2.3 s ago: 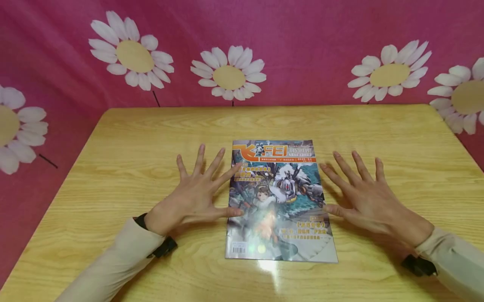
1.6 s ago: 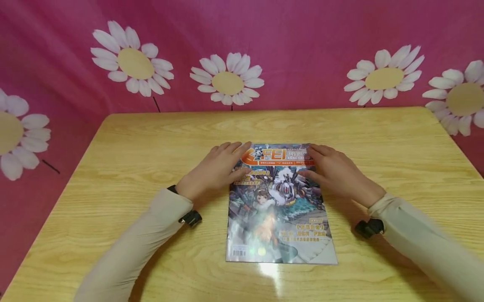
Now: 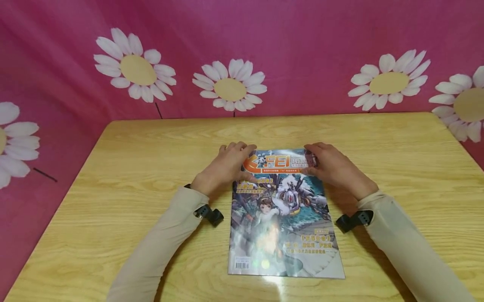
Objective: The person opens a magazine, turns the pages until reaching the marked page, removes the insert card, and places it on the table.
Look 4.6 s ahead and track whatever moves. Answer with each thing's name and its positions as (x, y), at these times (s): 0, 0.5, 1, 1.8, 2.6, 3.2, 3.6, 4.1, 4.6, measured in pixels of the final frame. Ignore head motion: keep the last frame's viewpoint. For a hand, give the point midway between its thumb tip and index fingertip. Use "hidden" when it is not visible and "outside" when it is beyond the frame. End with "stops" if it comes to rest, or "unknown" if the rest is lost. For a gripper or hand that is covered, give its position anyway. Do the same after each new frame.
magazine with illustrated cover: (283, 211) (283, 212) (283, 212) (285, 212) (285, 212) (282, 213) (275, 213) (271, 215) (264, 219)
left hand: (260, 164) (260, 162) (260, 163) (270, 153) (259, 155) (256, 169) (250, 173) (245, 173) (237, 176)
right hand: (304, 159) (305, 158) (306, 156) (307, 165) (315, 156) (308, 164) stops

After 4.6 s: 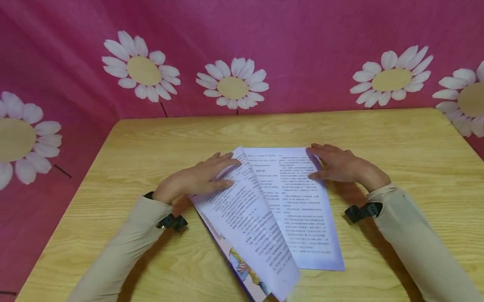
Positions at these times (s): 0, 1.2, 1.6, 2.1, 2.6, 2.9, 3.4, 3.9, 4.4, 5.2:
magazine with illustrated cover: (266, 214) (246, 209) stops
left hand: (240, 172) (241, 179) (240, 179) (269, 162) (268, 158) (267, 157) (268, 153) (265, 147) (262, 146) (259, 157)

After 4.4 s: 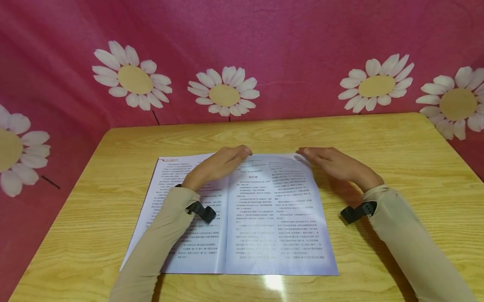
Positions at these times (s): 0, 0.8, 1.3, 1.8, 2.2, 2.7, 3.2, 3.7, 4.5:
left hand: (254, 152) (251, 162) (248, 175) (242, 177) (235, 178) (221, 179) (210, 175) (211, 186) (256, 168)
right hand: (301, 152) (299, 158) (297, 161) (296, 164) stops

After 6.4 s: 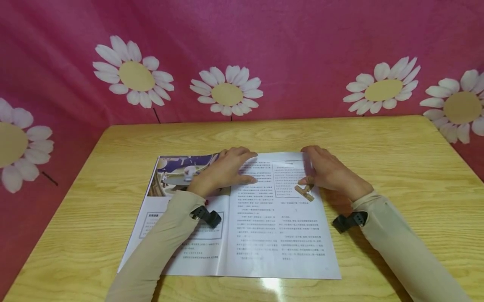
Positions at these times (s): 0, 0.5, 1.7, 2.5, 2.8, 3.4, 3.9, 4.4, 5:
left hand: (259, 167) (260, 165) (258, 163) (259, 160) (257, 161) (255, 173) (247, 180) (242, 187) (234, 183)
right hand: (301, 167) (298, 166) (303, 168) (306, 147) (303, 152) (297, 165) (297, 168) stops

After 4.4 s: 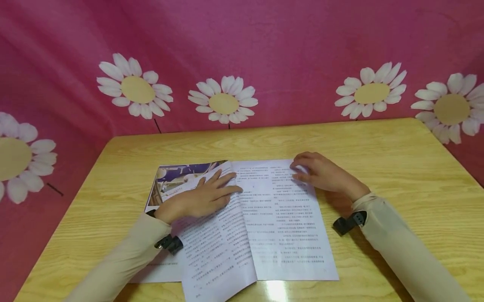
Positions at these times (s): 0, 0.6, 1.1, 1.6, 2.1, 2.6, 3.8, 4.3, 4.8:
left hand: (239, 191) (232, 188) (253, 230) (273, 254) (269, 233) (252, 212) unknown
right hand: (293, 174) (292, 173) (293, 174) (295, 170) (296, 169) (300, 164) (290, 180) (292, 167) (294, 168)

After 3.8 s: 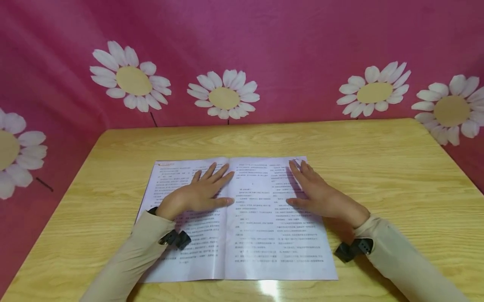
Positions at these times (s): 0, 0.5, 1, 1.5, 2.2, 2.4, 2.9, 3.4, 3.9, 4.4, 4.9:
right hand: (291, 179) (292, 165) (295, 167) (283, 185) (270, 216) (270, 221) (280, 207) (290, 194) (293, 189) (293, 190) (293, 180)

